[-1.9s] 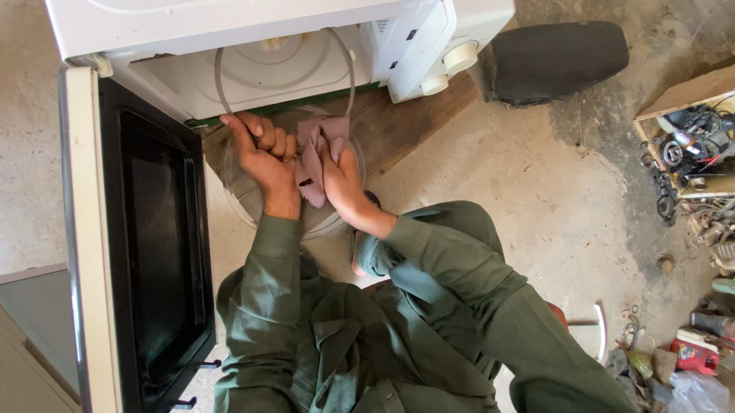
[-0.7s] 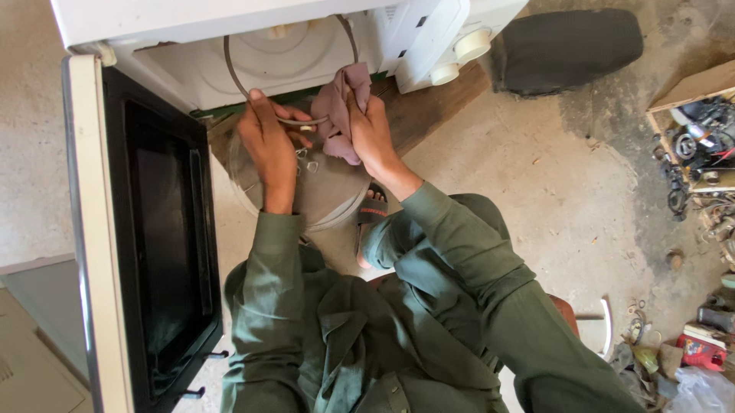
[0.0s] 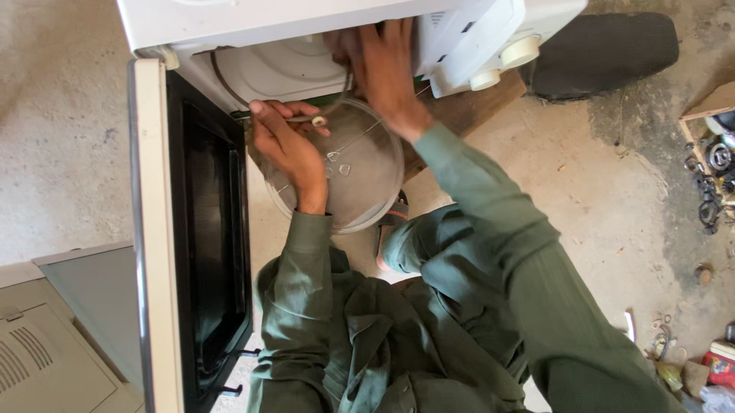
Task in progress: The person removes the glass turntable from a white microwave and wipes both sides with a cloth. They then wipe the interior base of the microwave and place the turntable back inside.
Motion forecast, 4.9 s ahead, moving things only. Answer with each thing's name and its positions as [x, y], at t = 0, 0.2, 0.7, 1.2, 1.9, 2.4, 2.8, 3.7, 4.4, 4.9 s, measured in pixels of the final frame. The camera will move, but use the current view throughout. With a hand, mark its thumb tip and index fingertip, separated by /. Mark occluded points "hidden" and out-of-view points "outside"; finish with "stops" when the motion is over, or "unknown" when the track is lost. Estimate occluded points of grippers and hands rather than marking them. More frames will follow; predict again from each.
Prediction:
pink cloth: [342, 48] [335, 53] [243, 63] [288, 72] [351, 86] [394, 127] [360, 60] [354, 54] [285, 73] [308, 65]
turntable roller ring: [283, 67] [281, 69] [298, 60] [295, 57] [285, 62] [288, 57] [287, 76] [314, 119] [351, 196] [362, 192]
left hand: [255, 107]/[290, 113] [253, 113]/[288, 116] [256, 102]/[291, 110] [256, 99]/[290, 108] [255, 106]/[286, 112] [249, 98]/[281, 110] [251, 104]/[280, 117] [288, 104]/[307, 113] [334, 133]/[344, 144] [336, 130]/[348, 142]
right hand: [357, 54]/[355, 7] [343, 56]/[351, 11] [259, 65]/[242, 40] [324, 7]/outside [381, 81]/[369, 70] [399, 158]/[407, 134] [385, 81]/[376, 44] [366, 87]/[338, 63] [296, 75]/[283, 79] [290, 37]/[273, 21]

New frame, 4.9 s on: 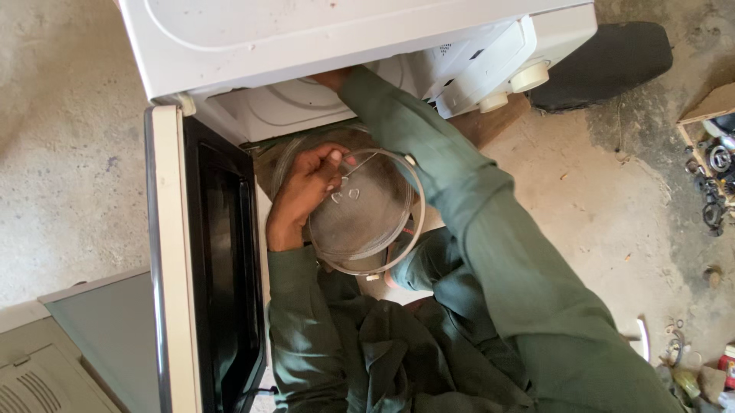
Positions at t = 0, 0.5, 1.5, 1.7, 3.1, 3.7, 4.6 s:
pink cloth: [310, 87] [336, 78] [365, 191] [370, 181] stops
turntable roller ring: [367, 211] [344, 135] [325, 117] [325, 115] [330, 65] [325, 66] [330, 76]
left hand: [340, 151]/[352, 162] [276, 121]/[297, 126] [255, 114]/[264, 96] [252, 114]/[263, 98] [290, 86]/[268, 70] [265, 85]/[264, 79] [378, 186]/[329, 117]
right hand: [293, 60]/[275, 45] [345, 81]/[343, 60] [374, 160]/[370, 162] [399, 139]/[392, 131] [379, 73]/[372, 52] [374, 67]/[375, 45] [381, 106]/[374, 91]

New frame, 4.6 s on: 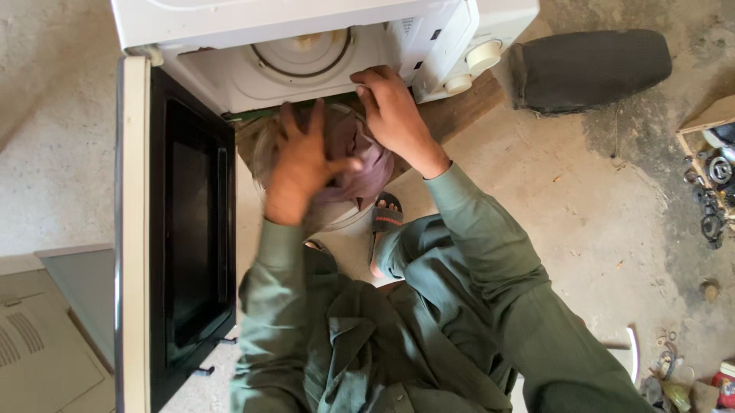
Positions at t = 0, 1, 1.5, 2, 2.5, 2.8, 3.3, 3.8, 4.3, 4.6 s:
pink cloth: [358, 161] [370, 145] [398, 177] [396, 171] [422, 165] [418, 157] [400, 118] [321, 143] [311, 132] [312, 126]
glass turntable plate: [318, 170] [318, 170] [320, 169] [321, 172] [341, 174] [330, 157] [333, 156] [336, 153] [340, 157] [340, 162]
left hand: [359, 166]/[314, 99] [370, 163]/[366, 134] [287, 165]/[253, 151] [289, 163]/[246, 159] [287, 158]/[273, 161] [246, 143]/[297, 110] [284, 139]/[324, 101] [338, 136]/[335, 117] [287, 143]/[334, 112] [288, 152]/[334, 114]
right hand: [361, 88]/[355, 74] [365, 136]/[368, 115] [375, 157]/[389, 170] [373, 151]/[388, 161] [399, 147]/[401, 135] [395, 139]/[401, 128] [367, 142]/[417, 90] [321, 165]/[316, 164] [300, 159]/[292, 146] [296, 162]/[293, 146]

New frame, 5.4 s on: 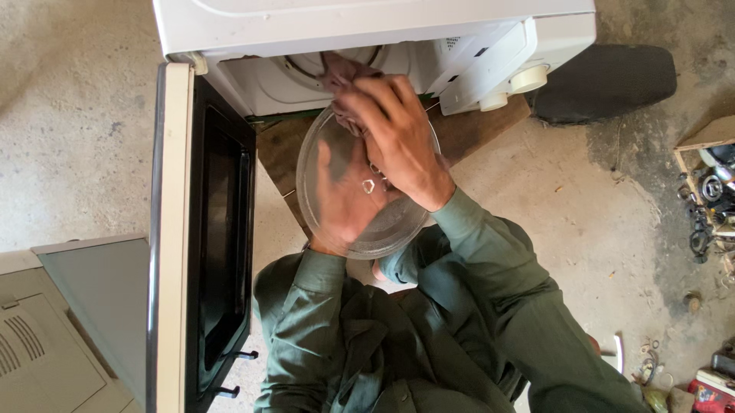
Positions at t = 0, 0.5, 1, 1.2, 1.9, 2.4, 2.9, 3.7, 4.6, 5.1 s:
pink cloth: [347, 89] [302, 204] [296, 151] [306, 200] [362, 131] [372, 88] [341, 81] [379, 86] [377, 99] [392, 94]
glass turntable plate: [369, 176] [354, 162] [361, 162] [352, 159] [337, 156] [333, 158] [338, 159] [329, 156] [366, 178] [349, 165]
left hand: [314, 146]/[373, 123] [293, 134]/[347, 97] [311, 158]/[340, 111] [294, 141]/[340, 103] [272, 143]/[319, 98] [265, 143]/[322, 98] [269, 142]/[321, 98] [267, 146]/[325, 98] [297, 149]/[362, 115] [280, 149]/[334, 103]
right hand: [347, 120]/[344, 101] [310, 245]/[309, 236] [312, 208]/[306, 186] [317, 238]/[317, 227] [352, 171]/[357, 150] [374, 124]/[359, 106] [343, 113]/[329, 74] [368, 128]/[363, 98] [378, 96]/[379, 70] [397, 102]/[405, 74]

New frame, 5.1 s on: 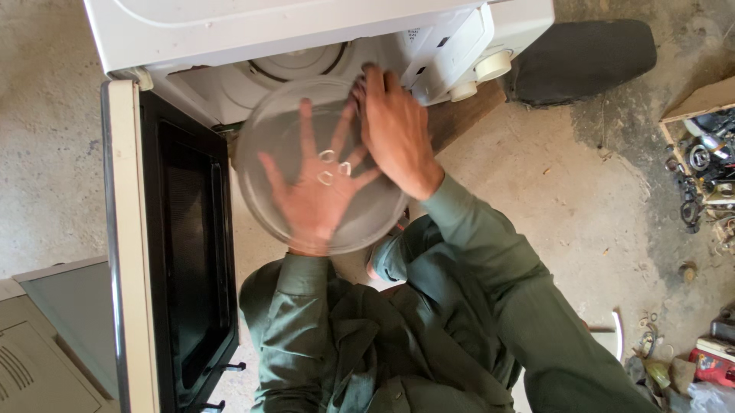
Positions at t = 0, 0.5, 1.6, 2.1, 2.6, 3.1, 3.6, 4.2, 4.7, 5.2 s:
pink cloth: [363, 92] [370, 105] [342, 91] [282, 174] [333, 150] [293, 98] [287, 182] [341, 150] [283, 101] [352, 161]
glass turntable plate: [325, 166] [315, 161] [308, 161] [311, 155] [298, 155] [310, 156] [302, 157] [296, 154] [315, 156] [292, 151]
left hand: [253, 156]/[304, 105] [244, 156]/[296, 102] [238, 157]/[279, 106] [245, 154]/[285, 97] [226, 159]/[263, 101] [239, 158]/[281, 106] [230, 159]/[270, 95] [222, 155]/[260, 99] [242, 156]/[288, 106] [216, 156]/[253, 95]
right hand: [369, 100]/[374, 71] [372, 114]/[381, 94] [312, 126]/[311, 86] [274, 199]/[257, 171] [312, 193]/[302, 168] [285, 158]/[271, 113] [276, 245]/[255, 201] [315, 200]/[321, 161] [277, 158]/[262, 117] [325, 202]/[330, 163]

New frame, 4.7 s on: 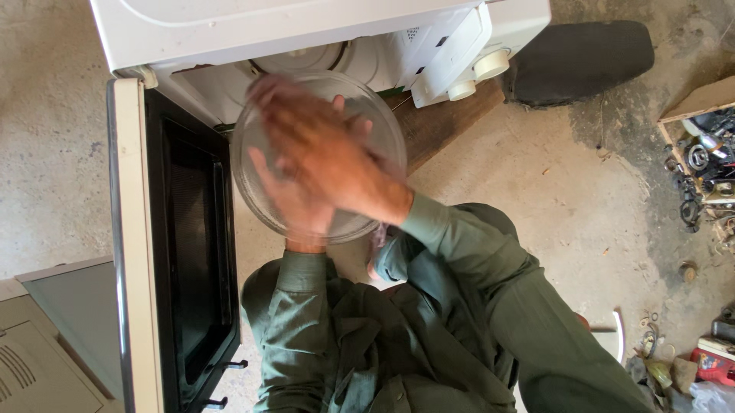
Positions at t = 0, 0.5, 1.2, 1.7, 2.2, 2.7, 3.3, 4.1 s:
pink cloth: [287, 101] [354, 161] [380, 101] [395, 138] [393, 131] [380, 91] [386, 97] [395, 120]
glass turntable plate: [318, 156] [296, 150] [319, 155] [313, 153] [318, 153] [335, 163] [336, 168] [335, 175]
left hand: [246, 156]/[292, 107] [221, 155]/[258, 96] [257, 149]/[306, 102] [254, 153]/[302, 100] [260, 150]/[310, 99] [276, 148]/[334, 107] [281, 143]/[342, 110] [276, 153]/[332, 109]
right hand: [281, 158]/[266, 117] [328, 201]/[333, 162] [369, 93]/[367, 91] [391, 129]/[395, 122] [391, 123]/[395, 127] [378, 90]/[388, 88] [377, 96]/[381, 92] [390, 117]/[397, 112]

